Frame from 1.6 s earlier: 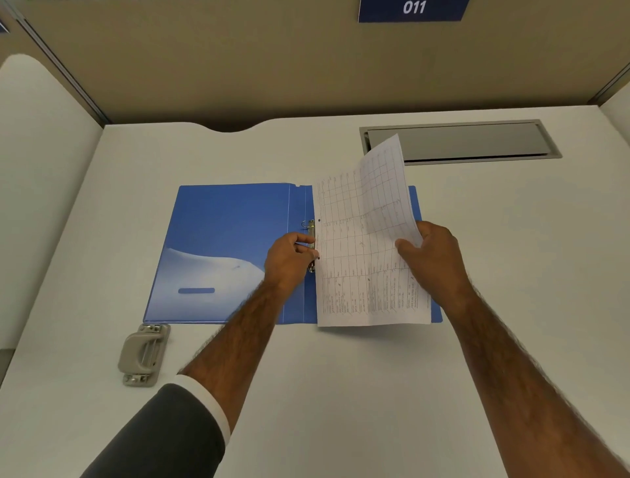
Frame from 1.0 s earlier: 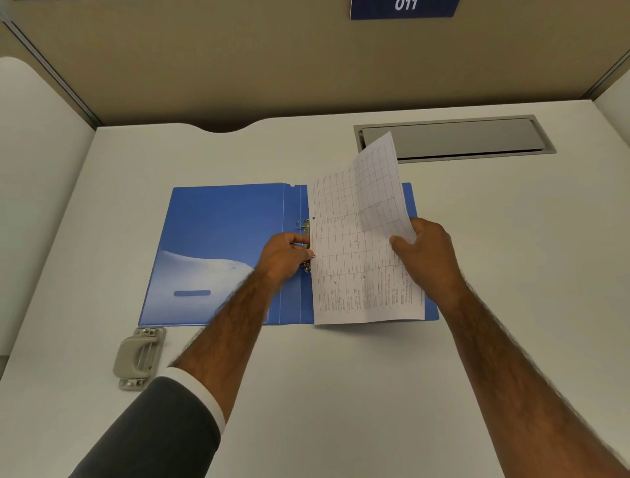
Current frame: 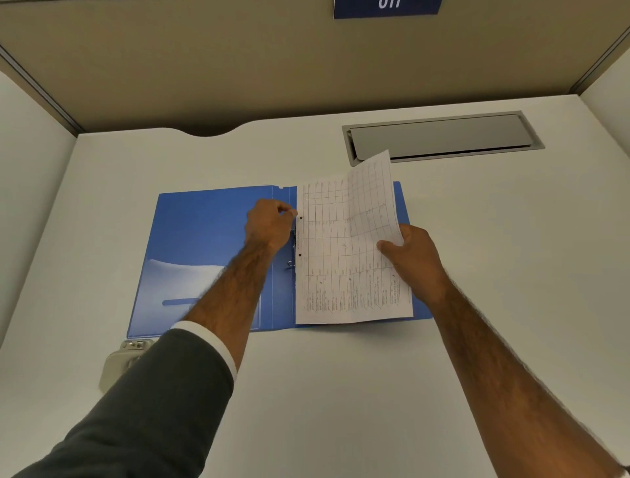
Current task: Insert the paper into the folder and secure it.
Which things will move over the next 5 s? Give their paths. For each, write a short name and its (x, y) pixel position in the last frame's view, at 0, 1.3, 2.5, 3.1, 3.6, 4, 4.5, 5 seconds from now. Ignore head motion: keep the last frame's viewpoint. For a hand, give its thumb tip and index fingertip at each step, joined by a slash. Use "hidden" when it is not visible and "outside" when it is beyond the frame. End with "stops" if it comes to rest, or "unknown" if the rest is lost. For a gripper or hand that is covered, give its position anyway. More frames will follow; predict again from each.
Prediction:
left hand: (290, 209)/(291, 214) (300, 235)/(299, 217) (317, 278)/(310, 286) (308, 286)/(304, 275) (303, 277)/(304, 275) (292, 256)/(301, 263) (301, 251)/(293, 262) (295, 252)/(291, 261)
right hand: (380, 237)/(380, 228) (394, 240)/(400, 246) (341, 301)/(363, 272) (320, 327)/(335, 289) (340, 314)/(338, 295) (331, 310)/(331, 281) (320, 322)/(309, 288) (318, 320)/(313, 291)

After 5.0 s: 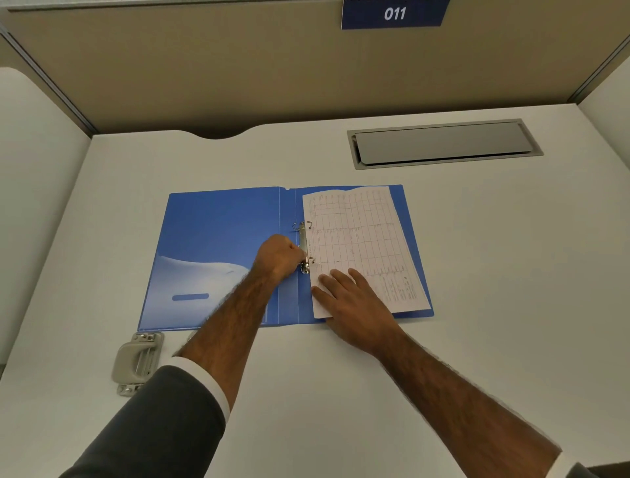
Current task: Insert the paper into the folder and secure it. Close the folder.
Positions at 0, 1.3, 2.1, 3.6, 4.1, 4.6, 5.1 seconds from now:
white printed paper sheets: (359, 249) (361, 248) (360, 249) (355, 256) (355, 256) (355, 256) (412, 260)
left hand: (301, 250)/(297, 259) (312, 265)/(304, 236) (315, 268)/(307, 238) (277, 264)/(284, 264) (282, 265)/(287, 265) (331, 286)/(328, 273) (369, 312)/(368, 286)
right hand: (322, 316)/(317, 288) (317, 286)/(331, 252) (321, 322)/(327, 272) (291, 257)/(310, 269) (298, 255)/(307, 268) (344, 271)/(362, 270) (380, 318)/(415, 299)

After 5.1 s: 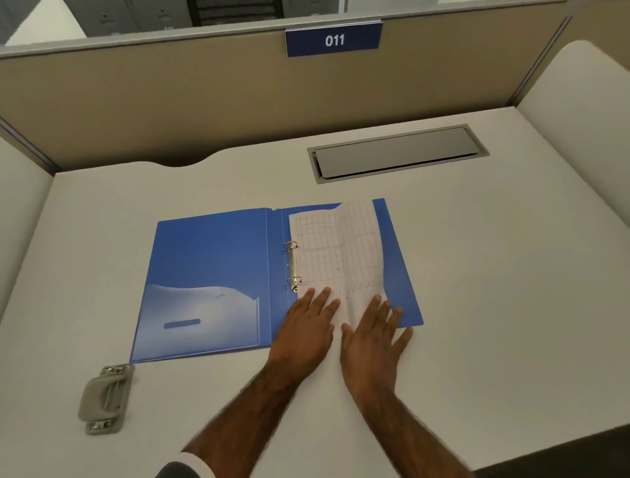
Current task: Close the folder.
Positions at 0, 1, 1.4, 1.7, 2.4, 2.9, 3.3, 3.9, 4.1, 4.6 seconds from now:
white printed paper sheets: (342, 264) (337, 272) (341, 271) (343, 271) (285, 276) (281, 279) (280, 275) (291, 274) (291, 271) (285, 276)
left hand: (336, 319)/(335, 294) (363, 243)/(360, 258) (353, 249)/(346, 259) (304, 246)/(301, 259) (200, 275)/(193, 290) (338, 244)/(334, 258) (350, 238)/(344, 251) (323, 235)/(320, 253) (262, 245)/(261, 261) (191, 275)/(188, 290)
right hand: (347, 324)/(379, 301) (368, 259)/(365, 253) (365, 254)/(375, 250) (375, 259)/(379, 277) (385, 270)/(388, 285) (374, 254)/(364, 264) (358, 254)/(351, 249) (363, 247)/(355, 256) (364, 252)/(362, 267) (370, 263)/(377, 276)

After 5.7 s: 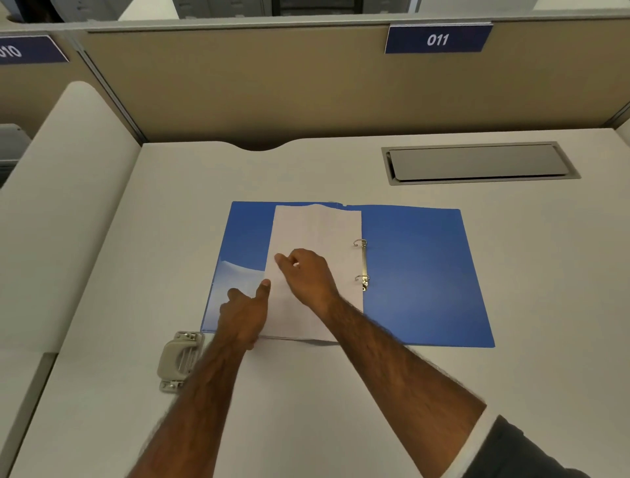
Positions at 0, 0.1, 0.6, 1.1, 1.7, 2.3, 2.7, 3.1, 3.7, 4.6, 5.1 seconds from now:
white printed paper sheets: (313, 270) (313, 269) (312, 270) (314, 270) (325, 261) (416, 276) (413, 274) (415, 273) (415, 274) stops
left hand: (263, 280)/(237, 294) (264, 280)/(237, 297) (245, 285)/(216, 290) (264, 317)/(271, 325) (283, 330)/(286, 329) (289, 324)/(288, 327) (290, 329)/(289, 329) (290, 332)/(292, 333) (290, 332)/(292, 334) (290, 338)/(297, 347) (371, 314)/(368, 291)
right hand: (279, 254)/(285, 270) (301, 257)/(305, 265) (297, 324)/(317, 280) (303, 341)/(307, 298) (338, 311)/(343, 290) (424, 333)/(425, 320) (425, 332)/(418, 331) (370, 309)/(381, 285) (363, 284)/(381, 249) (360, 287)/(378, 251) (375, 287)/(383, 253)

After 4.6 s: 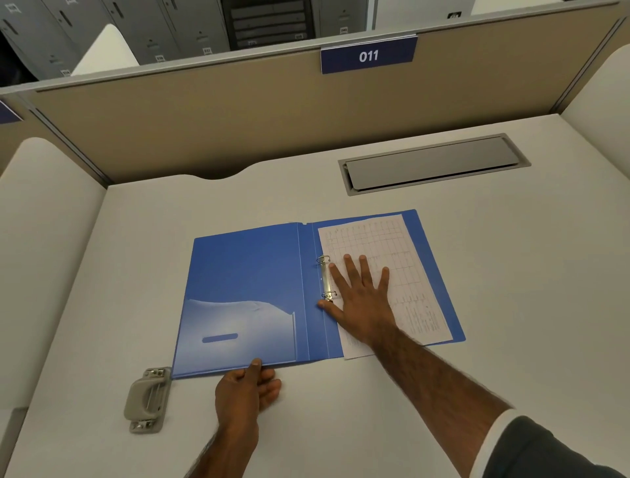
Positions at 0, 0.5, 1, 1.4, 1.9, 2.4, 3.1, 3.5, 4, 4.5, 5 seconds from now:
white printed paper sheets: (377, 282) (377, 283) (377, 283) (377, 283) (377, 283) (377, 283) (377, 283) (377, 283) (377, 283) (377, 283) (357, 314)
blue ring binder folder: (313, 290) (310, 289) (310, 289) (310, 289) (310, 289) (311, 290) (313, 283) (368, 256) (385, 276) (378, 278) (369, 244)
left hand: (256, 361)/(265, 369) (333, 327)/(330, 303) (344, 340)/(333, 303) (345, 343)/(333, 302) (339, 337)/(329, 302) (269, 366)/(266, 359) (293, 337)/(273, 321) (360, 332)/(346, 289) (379, 327)/(377, 308) (357, 292)/(325, 292) (336, 283)/(313, 262)
right hand: (321, 301)/(337, 262) (334, 299)/(341, 265) (343, 323)/(350, 289) (339, 322)/(348, 288) (349, 324)/(353, 291) (348, 323)/(355, 290) (349, 325)/(356, 289) (381, 302)/(379, 288) (441, 292)/(450, 270) (429, 312)/(431, 285) (427, 279)/(428, 267)

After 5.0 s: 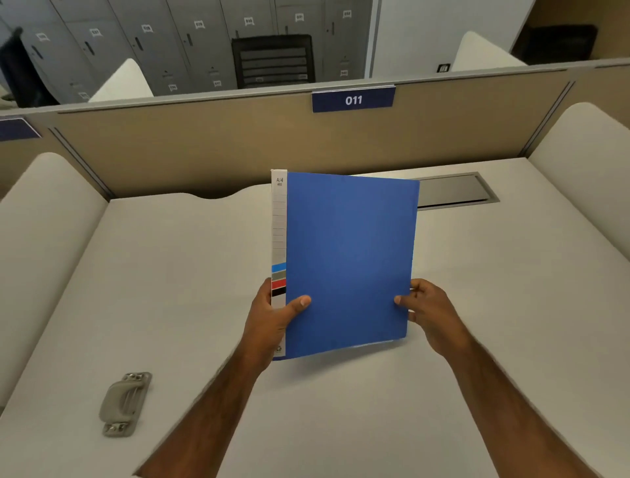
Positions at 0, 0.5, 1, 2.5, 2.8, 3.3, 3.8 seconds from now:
white printed paper sheets: (331, 328) (309, 358) (284, 335) (288, 315) stops
blue ring binder folder: (344, 262) (295, 284) (277, 275) (276, 259) (276, 258) (256, 258) (280, 257)
left hand: (309, 294)/(291, 275) (254, 298)/(250, 296) (236, 286)/(227, 281) (242, 323)/(248, 282) (243, 318)/(246, 283) (219, 293)/(210, 272) (252, 312)/(247, 279)
right hand: (396, 298)/(398, 287) (352, 295)/(349, 295) (329, 286)/(325, 287) (327, 265)/(328, 271) (341, 263)/(334, 279) (334, 277)/(337, 293) (348, 271)/(337, 287)

